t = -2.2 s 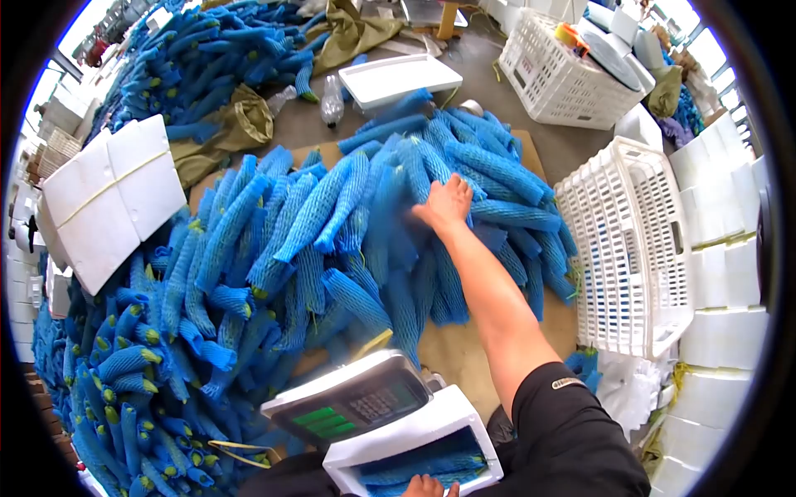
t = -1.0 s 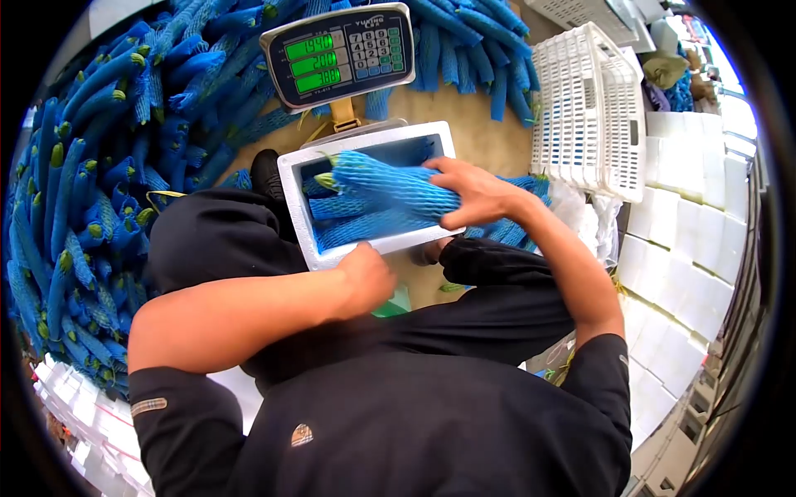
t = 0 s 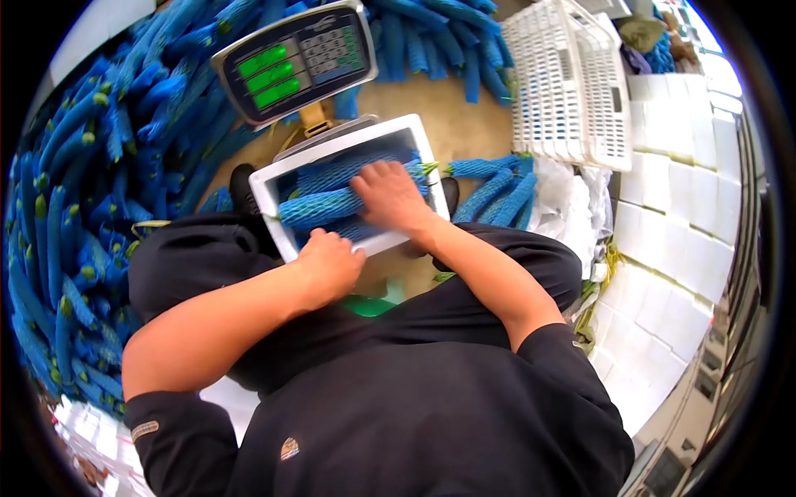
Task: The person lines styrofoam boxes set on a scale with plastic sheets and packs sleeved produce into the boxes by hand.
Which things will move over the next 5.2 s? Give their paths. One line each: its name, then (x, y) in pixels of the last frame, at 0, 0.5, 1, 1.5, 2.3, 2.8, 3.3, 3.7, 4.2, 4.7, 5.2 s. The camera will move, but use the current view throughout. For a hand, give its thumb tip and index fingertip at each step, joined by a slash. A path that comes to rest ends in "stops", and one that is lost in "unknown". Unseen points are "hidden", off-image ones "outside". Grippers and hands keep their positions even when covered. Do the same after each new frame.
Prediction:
bunch of blue-sleeved gourds: (348, 203) (365, 214) (365, 214) (365, 214) (365, 214) (365, 214) (365, 214) hidden hidden hidden hidden
blue-sleeved gourd: (363, 176) (533, 133) (481, 167) stops
pair of blue-sleeved gourds: (459, 13) (459, 13) (459, 13) (459, 13) (443, 16) (430, 35) (439, 149) (346, 182) (346, 183) (344, 183) (347, 175)
left hand: (347, 285)/(349, 258) (363, 260)/(379, 225) (372, 259)/(386, 227) (391, 244)/(401, 214) (371, 220)/(386, 208) (376, 224)/(386, 207) (357, 291)/(369, 273) (350, 304)/(354, 289) (348, 285)/(357, 257) (322, 240)/(321, 184) (355, 230)/(357, 187)
right hand: (364, 209)/(361, 188) (539, 173)/(546, 162) (491, 219)/(491, 203) (443, 49)/(452, 31) (470, 36)/(469, 25) (450, 66)/(451, 51) (498, 193)/(483, 164) (393, 195)/(380, 176) (379, 190)/(362, 167) (353, 183)/(358, 150) (368, 157)/(370, 142)

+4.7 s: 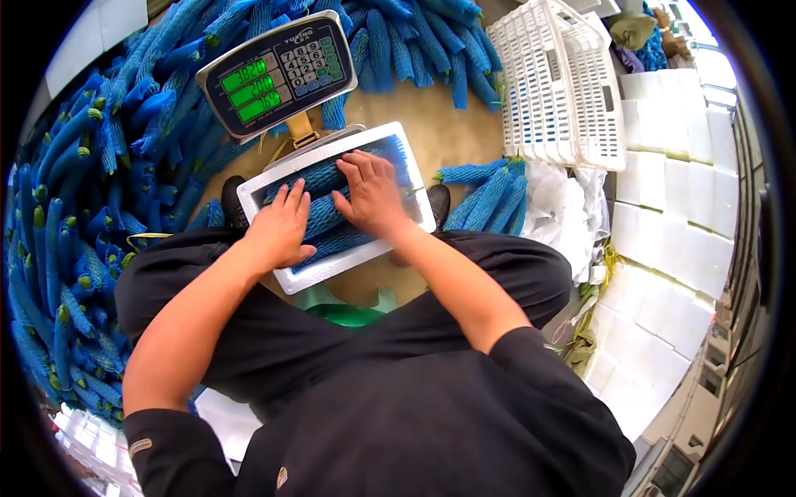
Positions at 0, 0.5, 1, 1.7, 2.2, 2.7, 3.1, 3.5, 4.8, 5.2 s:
pair of blue-sleeved gourds: (330, 193) (332, 184) (340, 178) stops
pair of blue-sleeved gourds: hidden hidden (338, 64) (338, 74) (371, 67) (415, 62) (468, 81) (417, 172) (330, 241) (316, 239)
left hand: (308, 250)/(306, 194) (339, 239)/(339, 196) (351, 261)/(359, 218) (365, 237)/(372, 198) unknown
right hand: (336, 192)/(341, 160) (350, 166)/(352, 152) (416, 83)/(434, 73) (324, 80)/(359, 78) unknown

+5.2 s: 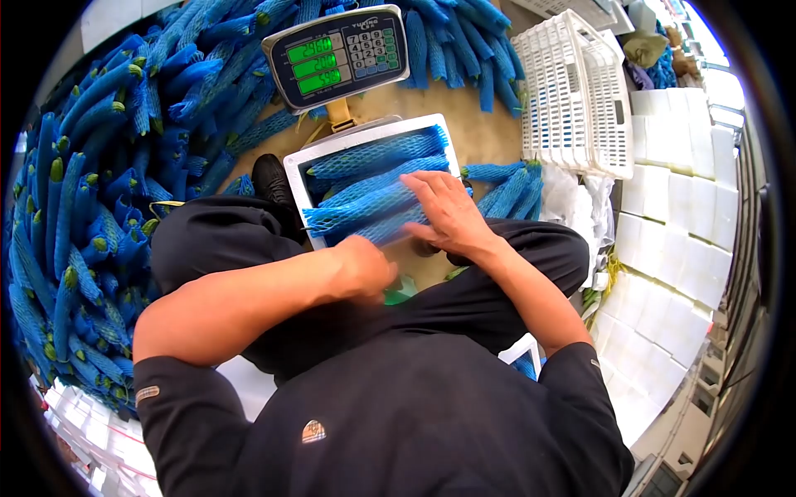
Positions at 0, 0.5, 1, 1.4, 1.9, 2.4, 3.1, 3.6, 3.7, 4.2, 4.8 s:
pair of blue-sleeved gourds: (376, 205) (394, 207) (400, 207) (399, 195) (400, 192) (397, 192) (400, 179) (398, 178) (391, 178) (392, 192) (382, 195)
left hand: (380, 301)/(377, 271) (356, 229)/(347, 200) (375, 207)/(364, 184) (373, 191)/(360, 170) (367, 191)/(357, 169) (386, 200)/(398, 155) (399, 215)/(388, 153) (398, 210)/(389, 151) (398, 211)/(388, 154) (392, 206)/(385, 154) (318, 210)/(309, 204)
right hand: (412, 223)/(407, 177) (432, 230)/(428, 203) (436, 231)/(436, 216) (420, 221)/(417, 204) (414, 218)/(413, 206) (407, 148)/(415, 140) (408, 150)/(415, 143) (405, 157)/(413, 145) (402, 159)/(410, 146) (406, 158)/(415, 148) (442, 178)/(441, 168)

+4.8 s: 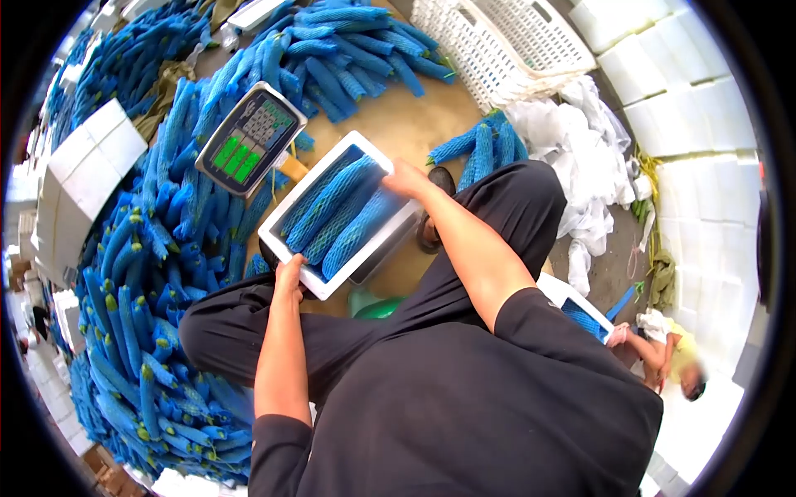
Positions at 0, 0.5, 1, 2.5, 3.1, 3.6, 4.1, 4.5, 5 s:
white styrofoam box: (338, 215) (382, 144) (633, 188) (609, 340) stops
pair of blue-sleeved gourds: (317, 193) (374, 111) (703, 192) hidden hidden hidden hidden hidden hidden
pair of blue-sleeved gourds: (346, 221) (395, 153) (654, 210) (625, 355) stops
white styrofoam box: hidden hidden hidden hidden (299, 461) (346, 438) (253, 429) (111, 298) (363, 200)
left hand: (304, 258)/(299, 255) (294, 180)/(298, 186) (577, 95)/(572, 87) (535, 393)/(544, 348) (202, 446)/(191, 440) (340, 466)/(322, 477) (230, 462)/(214, 467) unknown
right hand: (386, 180)/(387, 172) (465, 115)/(467, 111) (728, 246)/(720, 240) (668, 290)/(672, 263) (455, 121)/(441, 111) (422, 146)/(411, 135) (424, 147)/(417, 135) (445, 138)/(439, 124) (561, 150)/(560, 156)

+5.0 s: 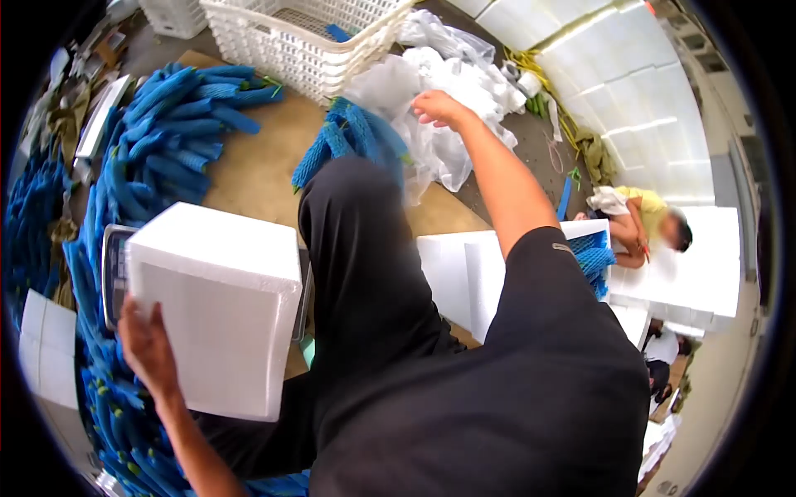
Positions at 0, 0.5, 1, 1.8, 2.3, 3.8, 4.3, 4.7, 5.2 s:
white styrofoam box: (214, 311) (264, 249) (265, 229) (268, 247) (256, 283) (251, 300) (244, 300) (227, 299) (213, 281)
white plastic sheet bundle: (458, 89) (458, 89) (458, 89) (452, 108) (411, 133) (284, 309) (264, 299) (267, 274) (267, 274)
pair of blue-sleeved gourds: hidden hidden hidden hidden hidden hidden (157, 177) (157, 177) (170, 167)
left hand: (150, 310)/(131, 295) (219, 269)/(206, 242) (226, 282)/(205, 264) (220, 283)/(210, 273) (230, 337)/(215, 332) (213, 338)/(210, 331) (217, 330)/(194, 315) (233, 310)/(210, 285) (217, 309)/(201, 282)
right hand: (409, 105)/(413, 111) (404, 158)/(411, 158) (458, 116)/(478, 97) (450, 126)/(464, 124) (425, 120)/(429, 119) (280, 299)/(277, 292) (254, 309)/(246, 298) (197, 205)/(197, 181) (178, 186)/(184, 148)

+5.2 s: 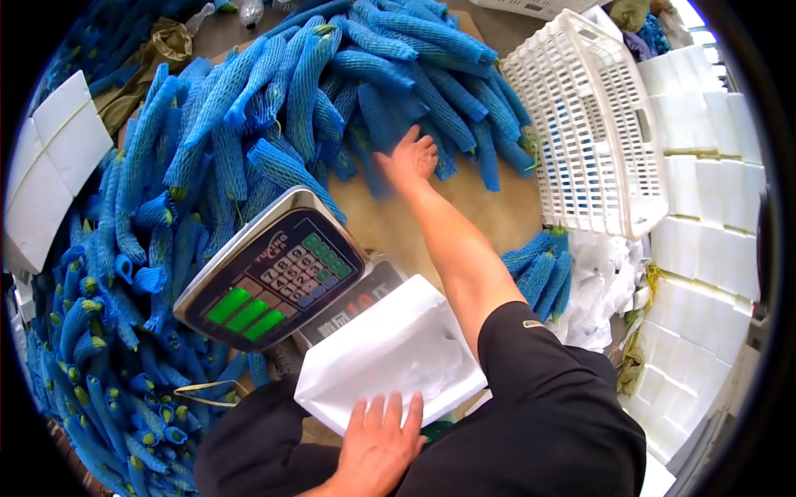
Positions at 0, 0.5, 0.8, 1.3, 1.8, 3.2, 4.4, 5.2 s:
white styrofoam box: (389, 360) (392, 372) (390, 406) (389, 397) (389, 394) (391, 360) (387, 396) (399, 369)
pair of blue-sleeved gourds: (388, 130) (394, 163) (441, 224) (394, 416) (386, 371) (386, 359) stops
blue-sleeved gourd: (442, 109) (442, 109) (442, 109) hidden hidden (434, 96) (380, 403) (400, 370)
left hand: (422, 439)/(418, 398) (417, 430)/(406, 387) (415, 425)/(402, 383) (414, 461)/(422, 432) (398, 453)/(414, 431) (415, 437)/(425, 411) (405, 451)/(420, 428) (423, 461)/(430, 427)
right hand: (376, 158)/(421, 128) (383, 185)/(408, 179) (463, 254)/(450, 243) (452, 411)/(428, 372) (399, 371)/(392, 349) (434, 150)/(451, 98) (401, 363)/(375, 352) (417, 240)/(402, 223)

